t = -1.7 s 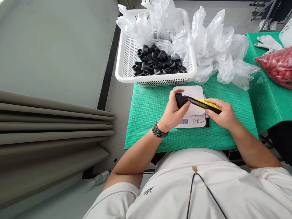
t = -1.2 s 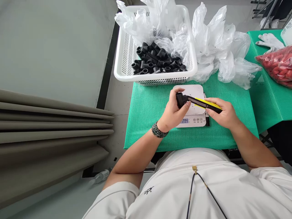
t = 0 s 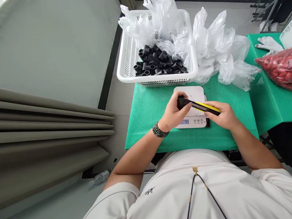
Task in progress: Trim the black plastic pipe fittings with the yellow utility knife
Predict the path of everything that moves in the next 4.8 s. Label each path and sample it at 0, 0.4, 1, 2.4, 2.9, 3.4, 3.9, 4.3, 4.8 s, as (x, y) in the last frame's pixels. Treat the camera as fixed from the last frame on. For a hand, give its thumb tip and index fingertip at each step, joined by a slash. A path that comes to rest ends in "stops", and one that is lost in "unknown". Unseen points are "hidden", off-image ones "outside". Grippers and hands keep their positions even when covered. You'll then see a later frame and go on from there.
yellow and black utility knife: (204, 108) (204, 109) (222, 108) (230, 119) (234, 115) (230, 115) (236, 109) (233, 112) (231, 113)
black plastic pipe fitting: (182, 103) (181, 103) (192, 110) (197, 116) (201, 114) (197, 116) (203, 114) (200, 115) (199, 114)
left hand: (194, 103)/(187, 100) (194, 104)/(186, 99) (199, 120)/(197, 98) (205, 127)/(199, 108) (200, 118)/(200, 110) (200, 116)/(201, 103) (205, 129)/(208, 105) (201, 124)/(204, 108) (202, 120)/(205, 105)
right hand: (203, 113)/(200, 105) (205, 113)/(201, 104) (217, 110)/(209, 102) (204, 118)/(199, 114) (208, 113)/(202, 110) (205, 116)/(199, 114) (212, 112)/(205, 108) (208, 114)/(203, 112) (206, 114)/(201, 112)

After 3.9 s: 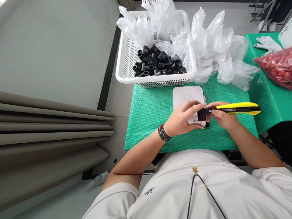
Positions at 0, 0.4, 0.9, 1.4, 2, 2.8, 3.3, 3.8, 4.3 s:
yellow and black utility knife: (235, 109) (232, 112) (230, 113) (229, 115) (234, 110) (229, 110) (229, 108) (228, 110) (227, 113)
black plastic pipe fitting: (203, 114) (199, 115) (198, 114) (195, 116) (192, 109) (192, 113) stops
left hand: (204, 129)/(207, 105) (201, 124)/(203, 108) (201, 120)/(204, 105) (200, 120)/(203, 104) (199, 114)/(195, 106) (200, 117)/(196, 113) (202, 119)/(195, 113) (202, 120)/(197, 115) (202, 120)/(196, 112)
right hand: (211, 112)/(204, 108) (207, 114)/(202, 112) (205, 114)/(200, 112) (203, 117)/(198, 116) (212, 109)/(210, 107) (208, 112)/(203, 110) (211, 110)/(204, 109) (211, 110)/(204, 109) (207, 114)/(198, 110)

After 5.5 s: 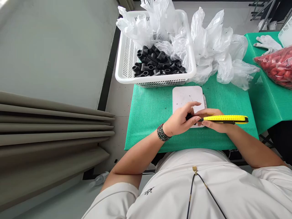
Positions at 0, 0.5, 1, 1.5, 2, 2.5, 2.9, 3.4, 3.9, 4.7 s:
yellow and black utility knife: (224, 119) (225, 125) (225, 126) stops
left hand: (200, 118)/(201, 105) (200, 118)/(202, 106) (199, 118)/(202, 106) (200, 119)/(202, 106) (200, 120)/(203, 108) (201, 121)/(203, 110) (201, 121)/(203, 111) stops
right hand: (200, 123)/(193, 118) (196, 126)/(192, 121) (195, 126)/(193, 122) (196, 126)/(194, 124) (196, 126)/(194, 124) (196, 127)/(194, 123) (196, 126)/(196, 124) (196, 125)/(198, 125) stops

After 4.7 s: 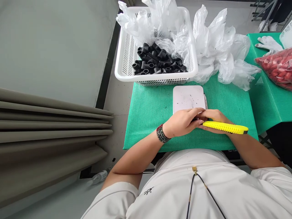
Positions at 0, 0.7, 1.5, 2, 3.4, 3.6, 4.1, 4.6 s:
right hand: (197, 125)/(199, 124) (197, 127)/(195, 120) (197, 127)/(196, 119) (197, 127)/(198, 119) (197, 126)/(198, 119) stops

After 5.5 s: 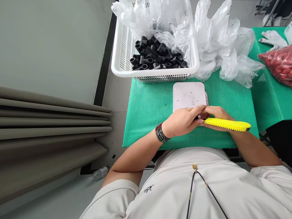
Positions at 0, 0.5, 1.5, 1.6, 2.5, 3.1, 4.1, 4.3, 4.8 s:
yellow and black utility knife: (226, 124) (226, 124) (227, 124) (228, 123) (229, 122) stops
left hand: (202, 120)/(205, 109) (202, 120)/(205, 109) (203, 121)/(206, 108) (204, 123)/(207, 108) (198, 122)/(209, 98) (201, 121)/(208, 100) (203, 120)/(207, 104) stops
right hand: (198, 125)/(199, 120) (198, 125)/(198, 119) (204, 131)/(198, 119) (204, 129)/(199, 118) (204, 125)/(195, 117) (206, 123)/(195, 117) (205, 120)/(197, 114) (205, 120)/(196, 114) (202, 122)/(196, 116)

